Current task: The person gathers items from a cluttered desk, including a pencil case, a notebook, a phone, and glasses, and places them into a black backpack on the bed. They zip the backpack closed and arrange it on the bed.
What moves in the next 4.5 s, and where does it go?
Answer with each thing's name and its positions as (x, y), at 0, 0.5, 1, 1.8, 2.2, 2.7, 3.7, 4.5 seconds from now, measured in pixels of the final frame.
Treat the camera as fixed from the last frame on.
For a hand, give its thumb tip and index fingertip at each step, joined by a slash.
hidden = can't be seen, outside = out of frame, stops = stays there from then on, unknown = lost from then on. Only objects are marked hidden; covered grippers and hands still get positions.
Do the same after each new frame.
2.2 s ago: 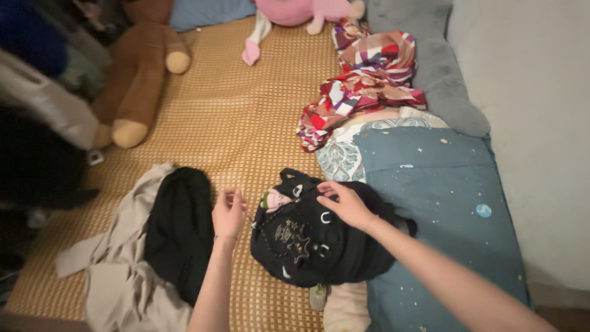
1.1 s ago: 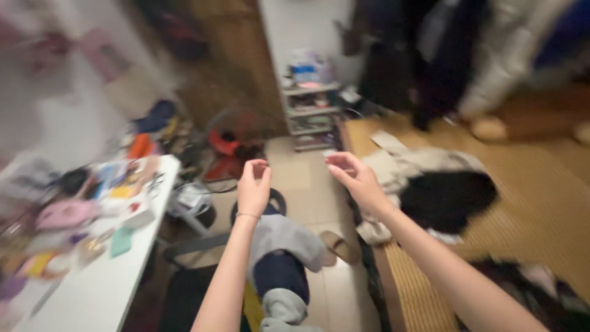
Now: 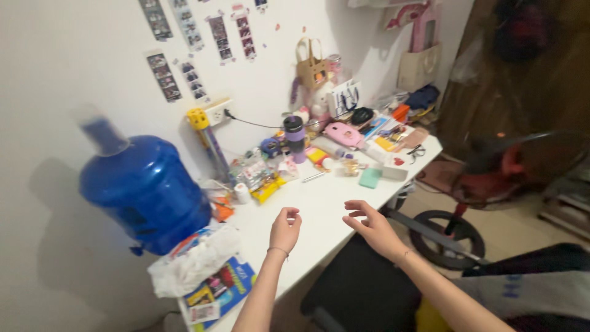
brass padlock: hidden hidden hidden (403, 136) (403, 136) (403, 136) (400, 121) (372, 138)
keys with red doll keychain: hidden hidden hidden (407, 129) (407, 129) (407, 129) (403, 120) (378, 156)
left hand: (298, 217)/(296, 213) (277, 213)/(277, 210) (318, 171)/(319, 168) (346, 173)/(347, 173) (385, 145)/(386, 142) (403, 135)/(402, 132) (405, 123)/(401, 119) (372, 149)/(376, 143)
right hand: (346, 219)/(345, 206) (314, 212)/(319, 203) (343, 173)/(349, 167) (360, 169)/(365, 166) (395, 140)/(398, 139) (408, 137)/(410, 132) (412, 131)/(412, 122) (375, 133)/(378, 134)

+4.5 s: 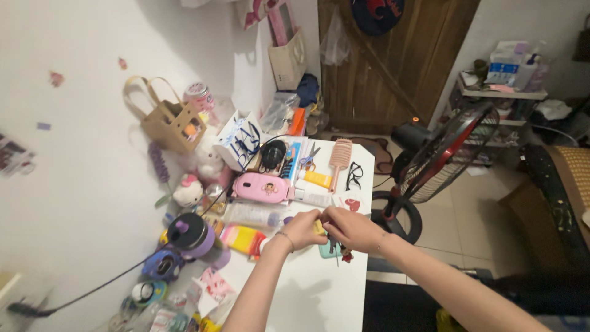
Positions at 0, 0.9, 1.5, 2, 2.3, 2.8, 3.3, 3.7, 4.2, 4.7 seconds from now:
brass padlock: (319, 227) (316, 255) (318, 252) (295, 236) (283, 203) (324, 166) hidden hidden hidden (326, 165)
keys with red doll keychain: (339, 248) (350, 277) (353, 276) (354, 257) (389, 227) (375, 190) (381, 183) (383, 186) (383, 189) (389, 193)
left hand: (327, 241)/(323, 222) (322, 272)/(317, 255) (325, 270)/(325, 251) (303, 252)/(304, 230) (294, 212)/(285, 195) (331, 171)/(320, 159) (331, 169)/(320, 161) (333, 168)/(319, 162) (342, 161)/(332, 152) (350, 187)/(345, 183)
right hand: (328, 227)/(328, 221) (333, 263)/(335, 262) (336, 261)/(339, 260) (360, 245)/(359, 246) (388, 223)/(393, 230) (382, 172)/(377, 182) (389, 153)/(379, 160) (384, 163)/(378, 166) (381, 165)/(378, 164) (388, 168)/(386, 167)

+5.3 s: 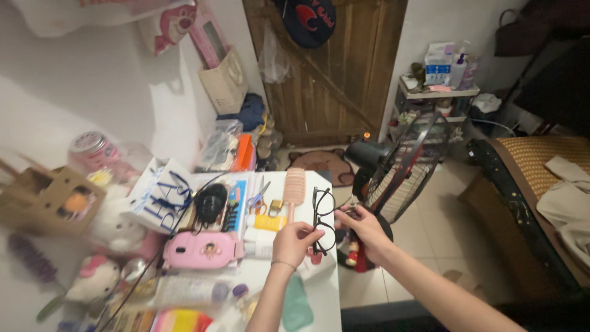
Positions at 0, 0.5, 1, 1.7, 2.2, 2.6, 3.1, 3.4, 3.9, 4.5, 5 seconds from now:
keys with red doll keychain: (354, 244) (356, 294) (355, 304) (362, 313) outside outside hidden hidden hidden hidden hidden
black-framed glasses: (324, 220) (328, 266) (332, 273) (342, 286) outside outside outside hidden hidden hidden hidden
mint green case: (297, 303) (297, 303) (297, 303) (308, 314) outside outside outside hidden hidden hidden outside
left hand: (322, 234)/(315, 235) (331, 285)/(319, 279) outside/(294, 289) outside/(300, 286) outside/(279, 327) outside outside unknown
right hand: (339, 213)/(342, 212) (329, 260)/(333, 252) (331, 266)/(333, 256) (334, 276)/(336, 267) (335, 330)/(339, 323) outside outside unknown

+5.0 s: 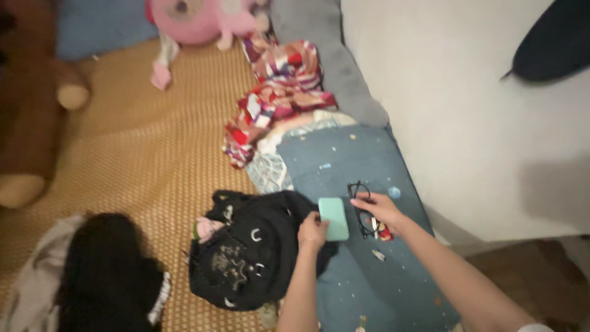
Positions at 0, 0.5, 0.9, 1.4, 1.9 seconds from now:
keys with red doll keychain: (382, 230) (360, 202) (367, 223) stops
mint green case: (333, 219) (346, 220) (338, 221) stops
black backpack: (258, 247) (258, 247) (258, 247) (258, 247) (258, 262)
left hand: (328, 223)/(321, 217) (343, 224)/(333, 223) (292, 198)/(290, 202) (232, 244)/(224, 237) (229, 245)/(223, 241)
right hand: (356, 203)/(355, 201) (349, 201)/(354, 196) (331, 174)/(336, 164) (239, 237)/(240, 236) (246, 251)/(246, 247)

